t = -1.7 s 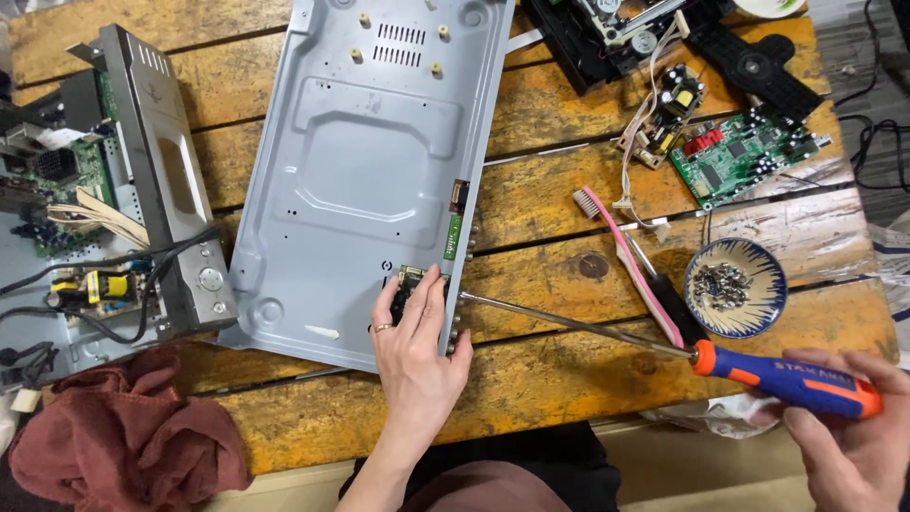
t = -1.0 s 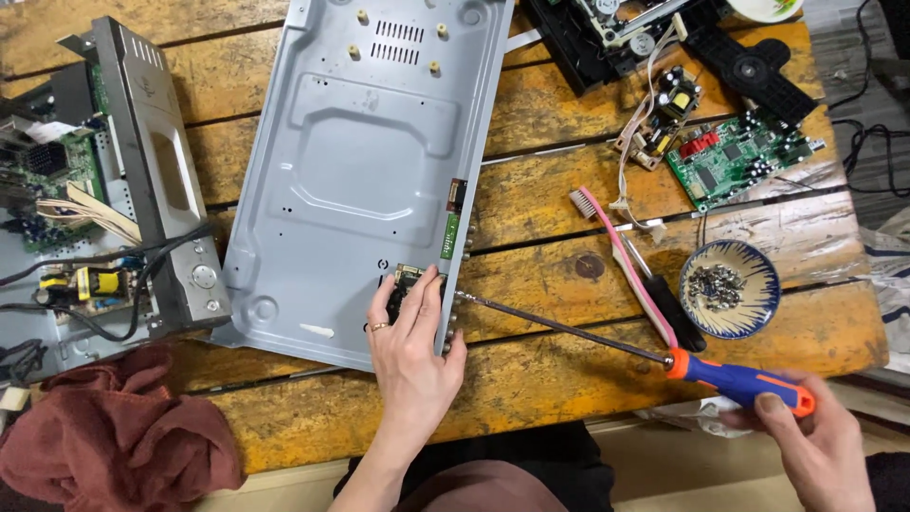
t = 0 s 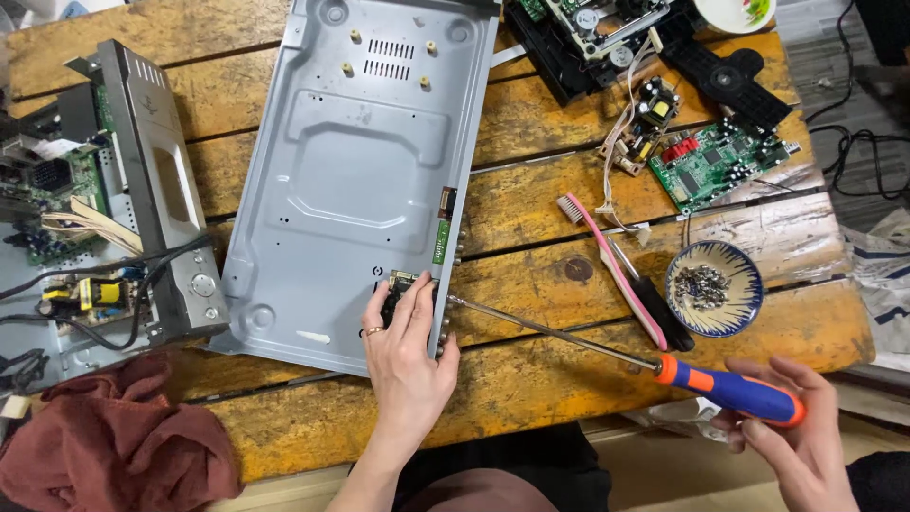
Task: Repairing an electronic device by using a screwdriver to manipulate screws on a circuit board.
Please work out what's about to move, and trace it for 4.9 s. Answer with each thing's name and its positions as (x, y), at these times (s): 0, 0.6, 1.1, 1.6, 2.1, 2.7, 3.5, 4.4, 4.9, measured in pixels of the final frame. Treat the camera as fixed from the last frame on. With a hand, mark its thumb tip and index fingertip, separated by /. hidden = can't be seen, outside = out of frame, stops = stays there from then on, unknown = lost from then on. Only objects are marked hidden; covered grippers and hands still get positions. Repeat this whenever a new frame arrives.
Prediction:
long screwdriver with blue and orange handle: (671, 370) (681, 390) (671, 364) (676, 367) (687, 361) (679, 358) (899, 404) (907, 263) (886, 253)
left hand: (447, 335)/(431, 283) (448, 338)/(431, 286) (447, 335)/(431, 286) (450, 327)/(430, 290) (452, 331)/(430, 291) (451, 335)/(430, 290) (467, 342)/(423, 300) (672, 259)/(693, 263) (684, 280)/(697, 283)
right hand: (751, 422)/(773, 369) (775, 466)/(796, 420) (765, 395)/(757, 369) (794, 399)/(763, 372) (775, 409)/(785, 367) (772, 391)/(763, 365) outside outside/(886, 292) outside/(866, 305)

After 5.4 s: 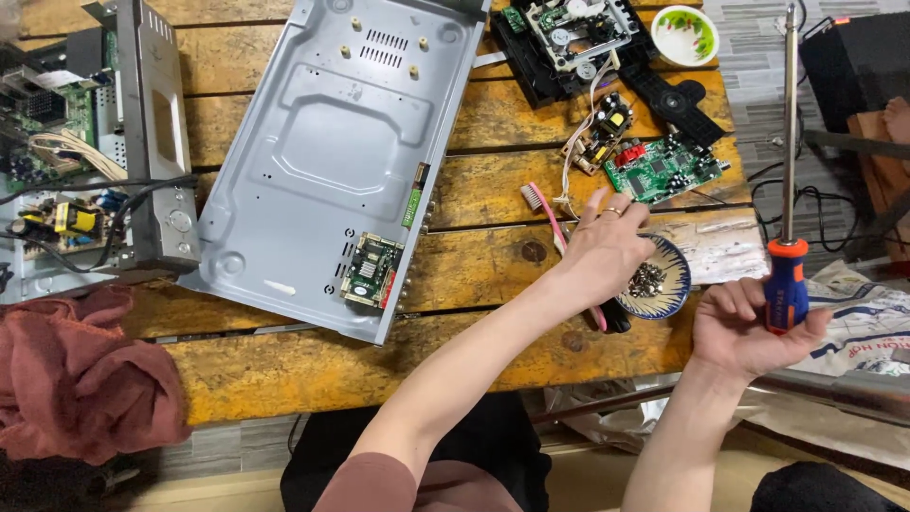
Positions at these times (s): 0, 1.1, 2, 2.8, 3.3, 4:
long screwdriver with blue and orange handle: (788, 250) (790, 252) (791, 249) (793, 263) (752, 400) (730, 417)
small silver screw: hidden hidden hidden (605, 262) (530, 270) (526, 280)
left hand: (627, 259)/(651, 263) (623, 256)/(650, 261) (650, 267)/(655, 258) (601, 265)/(603, 258) (525, 274)/(532, 267) (518, 280)/(524, 274)
right hand: (821, 311)/(774, 304) (826, 313)/(778, 307) (822, 311)/(775, 300) (830, 318)/(782, 292) (856, 448)/(829, 431) (840, 468)/(788, 435)

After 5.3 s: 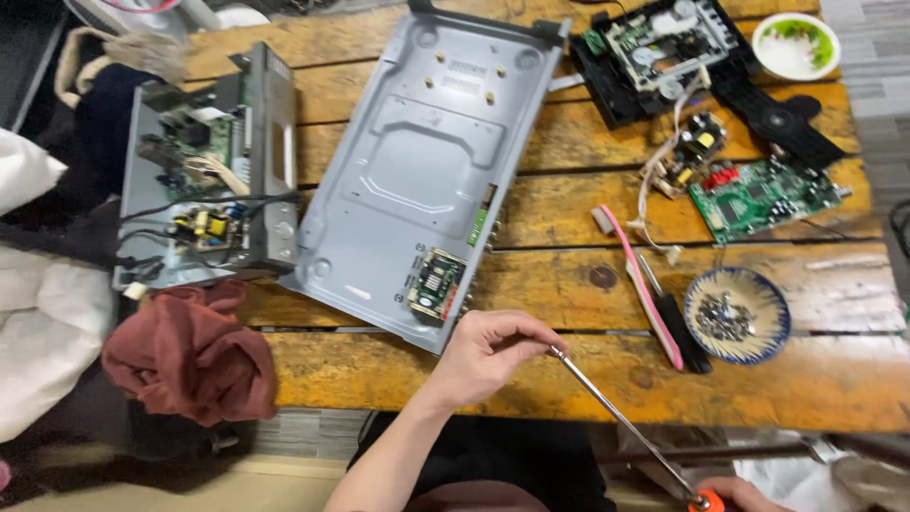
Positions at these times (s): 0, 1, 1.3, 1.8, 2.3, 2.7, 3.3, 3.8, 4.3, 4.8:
long screwdriver with blue and orange handle: (654, 449) (639, 430) (647, 426) (635, 408) (621, 396) (620, 395) (619, 393) (618, 392) (618, 390) (627, 382)
small silver screw: (556, 350) (523, 285) (505, 291) (482, 280) (468, 276) stops
left hand: (549, 343)/(563, 347) (491, 298)/(448, 248) (476, 323)/(460, 253) (455, 320)/(449, 261) (451, 321)/(448, 263) (452, 323)/(452, 264) (455, 323)/(454, 261) (454, 322)/(452, 262) (455, 322)/(450, 262) (454, 324)/(456, 266)
right hand: outside/(700, 491) (641, 464)/(649, 433) (644, 452)/(651, 419) (634, 430)/(634, 400) (619, 416)/(619, 387) (620, 417)/(617, 385) (619, 416)/(617, 384) (619, 417)/(616, 385) (617, 414)/(616, 384) (630, 405)/(624, 372)

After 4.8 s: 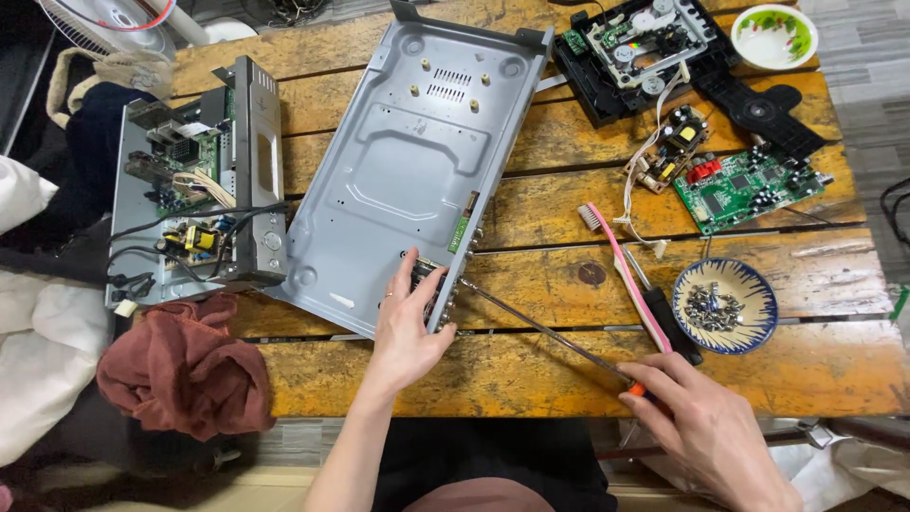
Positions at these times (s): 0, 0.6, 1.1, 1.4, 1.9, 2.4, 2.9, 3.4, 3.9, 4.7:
long screwdriver with blue and orange handle: (623, 377) (630, 357) (636, 369) (608, 358) (630, 380) (647, 373) (664, 364) (662, 365) (669, 369) (694, 366)
small silver screw: (464, 280) (468, 279) (464, 282) (461, 281) (466, 281) (465, 282) (470, 282) (475, 282) (480, 287) (501, 298)
left hand: (449, 327)/(448, 269) (447, 330)/(440, 265) (443, 326)/(437, 268) (447, 328)/(437, 266) (529, 345)/(548, 318) (604, 349)/(606, 346) (563, 320)/(559, 291) (454, 320)/(441, 265) (449, 316)/(439, 270) (446, 311)/(440, 269)
right hand: (627, 400)/(620, 367) (643, 374)/(637, 348) (613, 379)/(636, 362) (601, 363)/(621, 387) (622, 406)/(621, 369) (663, 413)/(671, 370) (738, 415)/(752, 382) (745, 406)/(751, 379) (755, 409)/(776, 379) (762, 415)/(788, 365)

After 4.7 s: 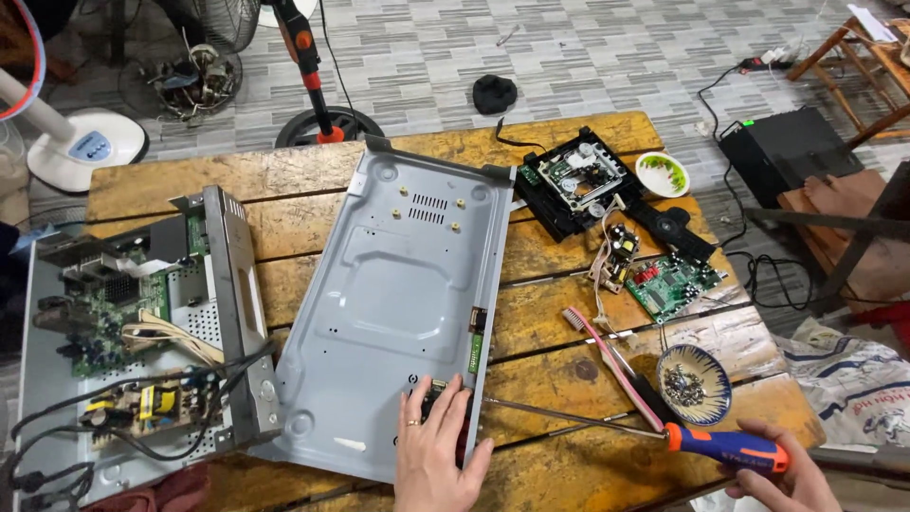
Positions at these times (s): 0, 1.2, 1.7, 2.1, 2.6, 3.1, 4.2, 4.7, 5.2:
long screwdriver with blue and orange handle: (673, 437) (661, 363) (657, 367) (659, 369) (660, 386) (666, 389) (659, 375) (654, 382) (644, 378)
small silver screw: (486, 400) (478, 372) (477, 373) (478, 374) (477, 376) (483, 378) (476, 369) (475, 374) (468, 371)
left hand: (489, 439)/(468, 394) (489, 414)/(465, 374) (460, 408)/(464, 377) (459, 411)/(466, 378) (461, 412)/(465, 378) (451, 417)/(465, 379) (451, 414)/(446, 372) (448, 408)/(441, 367) (449, 406)/(447, 368)
right hand: (738, 472)/(740, 424) (734, 368)/(738, 325) (722, 376)/(718, 355) (734, 373)/(727, 359) (726, 393)/(722, 385) (745, 420)/(747, 369) (737, 393)/(738, 350) (724, 393)/(721, 370) (713, 392)/(704, 368)

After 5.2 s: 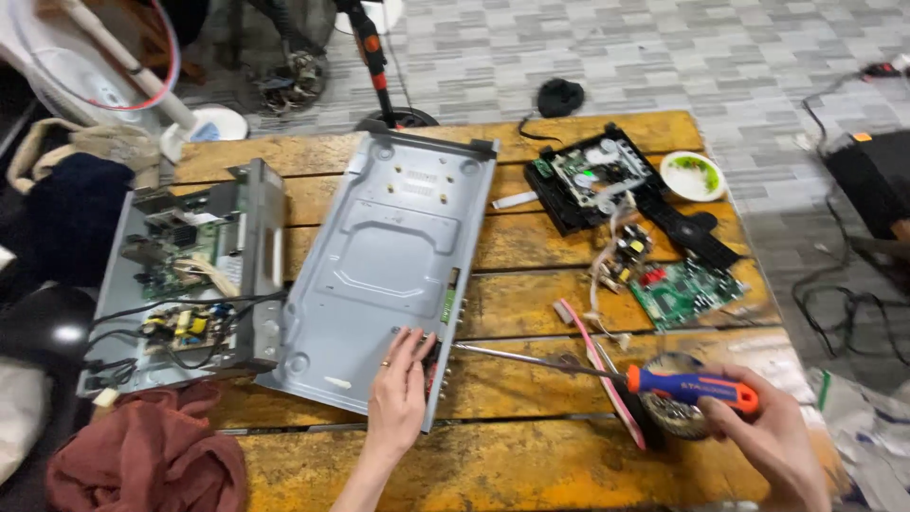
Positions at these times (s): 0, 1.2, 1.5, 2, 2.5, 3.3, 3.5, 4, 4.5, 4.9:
long screwdriver with blue and orange handle: (634, 378) (628, 367) (707, 397) (622, 461) (634, 491) (617, 479) (615, 479) (612, 475) (627, 484) (626, 466)
grey metal chassis tray with small circuit board: (384, 276) (380, 266) (390, 268) (405, 271) (417, 271) (428, 265) (425, 265) (425, 265) (410, 270) (400, 278)
left hand: (416, 364)/(422, 331) (416, 365)/(427, 340) (415, 363)/(416, 327) (462, 415)/(438, 365) (446, 410)/(445, 368) (436, 412)/(432, 362) (435, 413)/(428, 362) (434, 413)/(431, 363) (426, 419)/(422, 365) (436, 415)/(435, 369)
right hand: (705, 402)/(702, 377) (708, 365)/(709, 395) (804, 431)/(795, 408) outside/(637, 479) outside/(659, 490) (635, 509)/(641, 475) (635, 507)/(639, 474) (633, 508)/(633, 470) (669, 511)/(657, 480) (652, 495)/(652, 457)

